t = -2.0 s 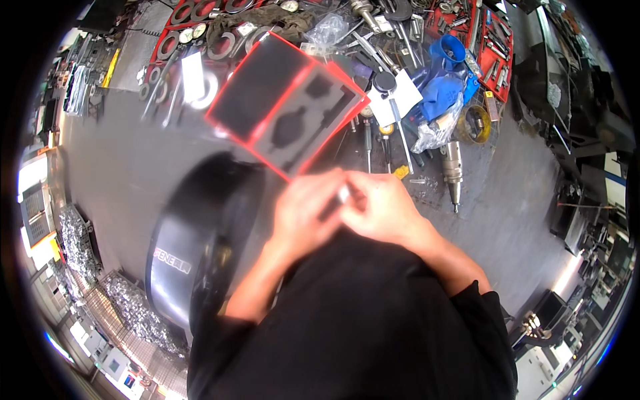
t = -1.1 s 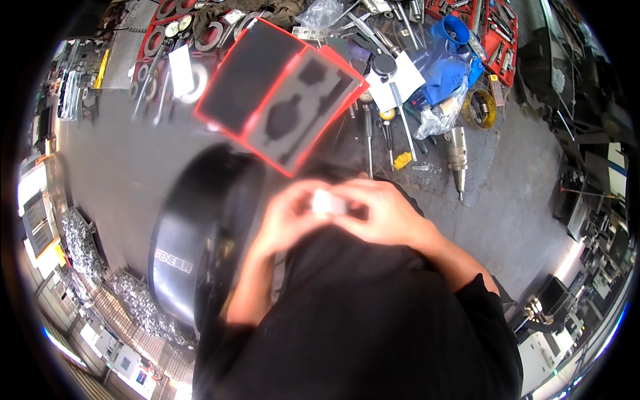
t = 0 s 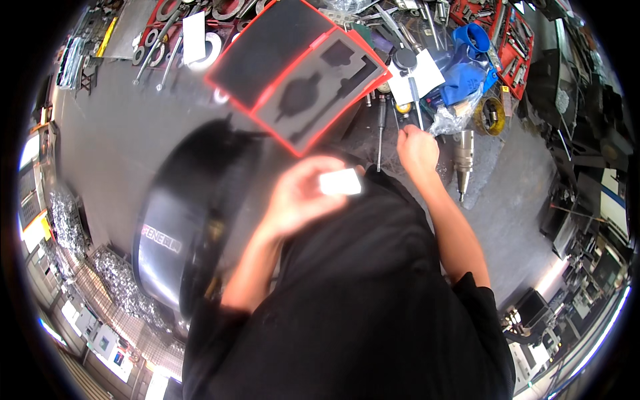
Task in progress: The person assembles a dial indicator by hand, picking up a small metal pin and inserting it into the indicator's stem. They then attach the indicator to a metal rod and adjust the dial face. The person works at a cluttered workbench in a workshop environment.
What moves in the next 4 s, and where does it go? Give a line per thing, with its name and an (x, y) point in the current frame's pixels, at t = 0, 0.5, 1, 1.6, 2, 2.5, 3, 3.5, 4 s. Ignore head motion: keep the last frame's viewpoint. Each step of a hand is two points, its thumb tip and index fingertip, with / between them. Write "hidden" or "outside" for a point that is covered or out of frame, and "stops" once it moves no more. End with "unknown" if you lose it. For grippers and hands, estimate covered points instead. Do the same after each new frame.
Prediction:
small white plastic box of gauge pins: (340, 182) (336, 179) (344, 173) (337, 163) (329, 175) (336, 194) (344, 205) (356, 227) (360, 233)
thin metal rod: (397, 120) (393, 123) (398, 98) (379, 130) (353, 172) (355, 199) (359, 211) (367, 231) (368, 235)
left hand: (345, 200)/(344, 165) (334, 191)/(339, 163) (325, 166)/(341, 157) (306, 152)/(350, 155) (355, 210)/(342, 141) (371, 242)/(349, 167) (377, 248)/(355, 182) (381, 261)/(363, 214) (382, 264)/(364, 225)
right hand: (401, 132)/(407, 138) (392, 132)/(394, 140) (405, 100)/(402, 94) (400, 108)/(394, 97) (371, 184)/(368, 174) (372, 205)/(371, 201) (378, 223)/(384, 222) (382, 234)/(385, 241) (382, 241)/(385, 246)

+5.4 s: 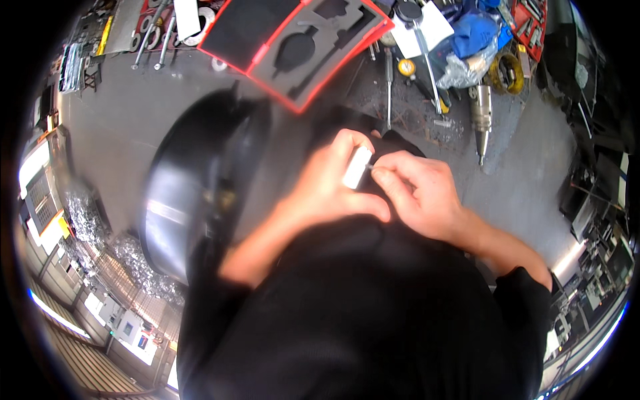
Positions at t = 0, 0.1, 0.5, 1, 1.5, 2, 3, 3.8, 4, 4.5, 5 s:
small white plastic box of gauge pins: (357, 167) (342, 137) (295, 72) (310, 59) (331, 49) (334, 48) (338, 45) (337, 44) (338, 43) (342, 44) (337, 46)
thin metal rod: (370, 167) (379, 135) (341, 21) (333, 8) (352, 6) stops
small yellow-green paper packet: hidden hidden hidden hidden hidden hidden (336, 44) (334, 42) (336, 44) (354, 22) (351, 16)
left hand: (389, 221)/(363, 149) (381, 184)/(344, 120) (304, 78)/(289, 62) (318, 69)/(301, 32) (334, 61)/(309, 29) (340, 55)/(319, 41) (320, 41)/(318, 40) (307, 44)/(296, 37) (304, 49)/(292, 42) (331, 57)/(338, 23) (338, 63)/(323, 28)
right hand: (383, 171)/(380, 171) (396, 131)/(389, 130) (358, 30)/(350, 20) (346, 14)/(343, 7) (348, 41)/(341, 39) (353, 42)/(341, 40) (357, 44)/(353, 33) (340, 51)/(344, 36) (340, 50)/(342, 37) (360, 18)/(367, 3) (354, 62)/(356, 43)

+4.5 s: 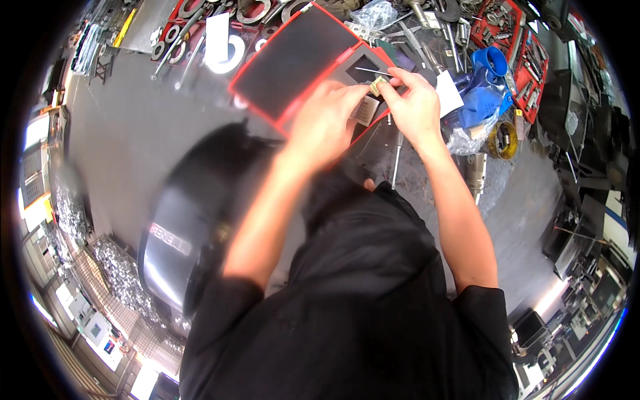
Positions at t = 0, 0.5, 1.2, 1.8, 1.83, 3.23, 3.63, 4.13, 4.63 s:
left hand: (353, 121)/(366, 89) (358, 127)/(351, 91) (326, 135)/(321, 120) (336, 140)/(332, 125) (336, 139)/(334, 124) (332, 131)/(330, 119) (332, 132)/(331, 117) (334, 131)/(333, 116) (355, 161)/(355, 148)
right hand: (384, 85)/(392, 70) (374, 128)/(377, 110) (523, 350)/(507, 349) (513, 387)/(533, 375) (515, 386)/(534, 373) (520, 389)/(510, 374) (542, 391)/(509, 369) (522, 369)/(499, 344) (396, 182)/(401, 186)

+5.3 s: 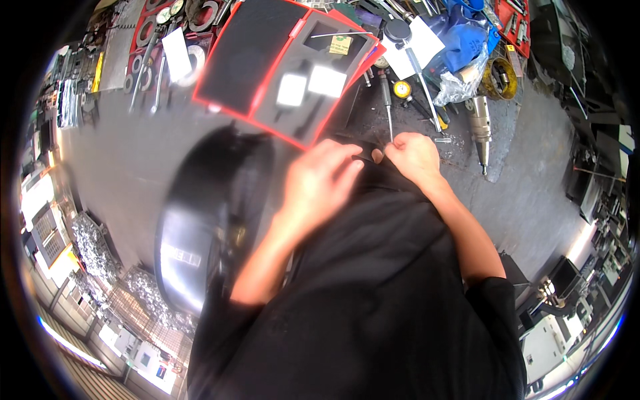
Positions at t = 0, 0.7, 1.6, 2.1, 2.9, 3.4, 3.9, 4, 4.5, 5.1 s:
dial bore gauge with black grip and steel stem: (387, 98) (400, 86) (398, 88) (399, 92) (398, 90) (397, 90) (397, 91) (396, 92) (393, 99) (393, 109)
left hand: (357, 164)/(356, 150) (371, 162)/(369, 147) stops
right hand: (390, 146)/(396, 150) (424, 117)/(423, 131) (419, 118)/(419, 136) (421, 118)/(417, 140) (432, 109)/(415, 139) (432, 109)/(415, 139) (428, 111)/(414, 139) (420, 122)/(412, 143) (404, 149)/(404, 155) (410, 153)/(418, 159)

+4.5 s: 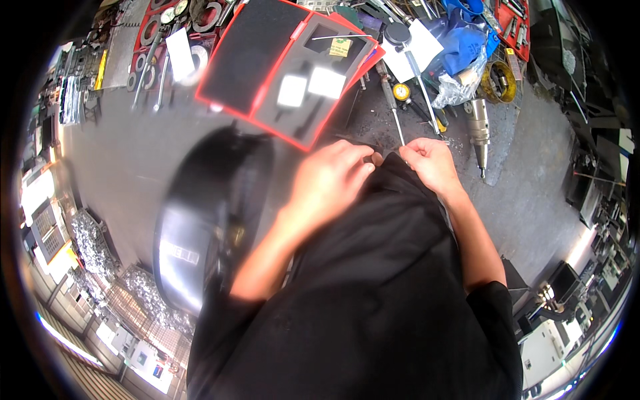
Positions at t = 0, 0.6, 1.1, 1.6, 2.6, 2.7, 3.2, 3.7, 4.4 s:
left hand: (370, 167)/(368, 152) (369, 167)/(368, 151) (372, 167)/(371, 152) (370, 174)/(370, 156) (372, 171)/(374, 150) (360, 156)/(360, 136) (308, 102)/(303, 89) (314, 100)/(304, 87) (313, 102)/(303, 92)
right hand: (402, 151)/(402, 157) (408, 155)/(416, 161) (415, 151)/(420, 156) (417, 157)/(417, 167) (431, 229)/(432, 233) (437, 225)/(437, 227) (442, 218)/(441, 219) unknown

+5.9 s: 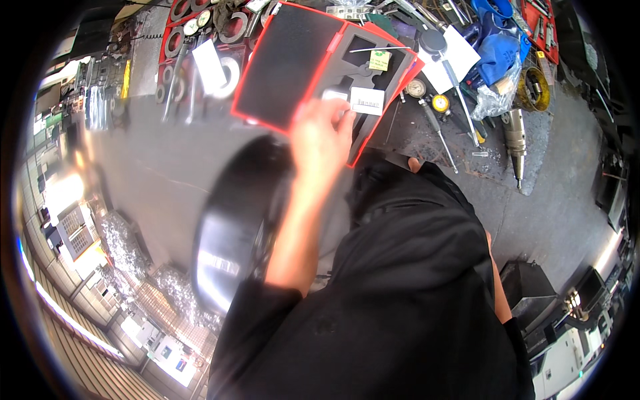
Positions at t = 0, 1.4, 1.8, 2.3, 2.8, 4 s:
left hand: (348, 115)/(343, 107) (354, 107)/(353, 97) (355, 105)/(351, 97) (349, 103)/(347, 99) (348, 103)/(347, 95) (364, 184)/(375, 208)
right hand: (467, 228)/(469, 226) (466, 229)/(466, 226) (467, 229)/(468, 226) (471, 224)/(471, 224) (477, 218)/(474, 221) (379, 121)/(386, 90)

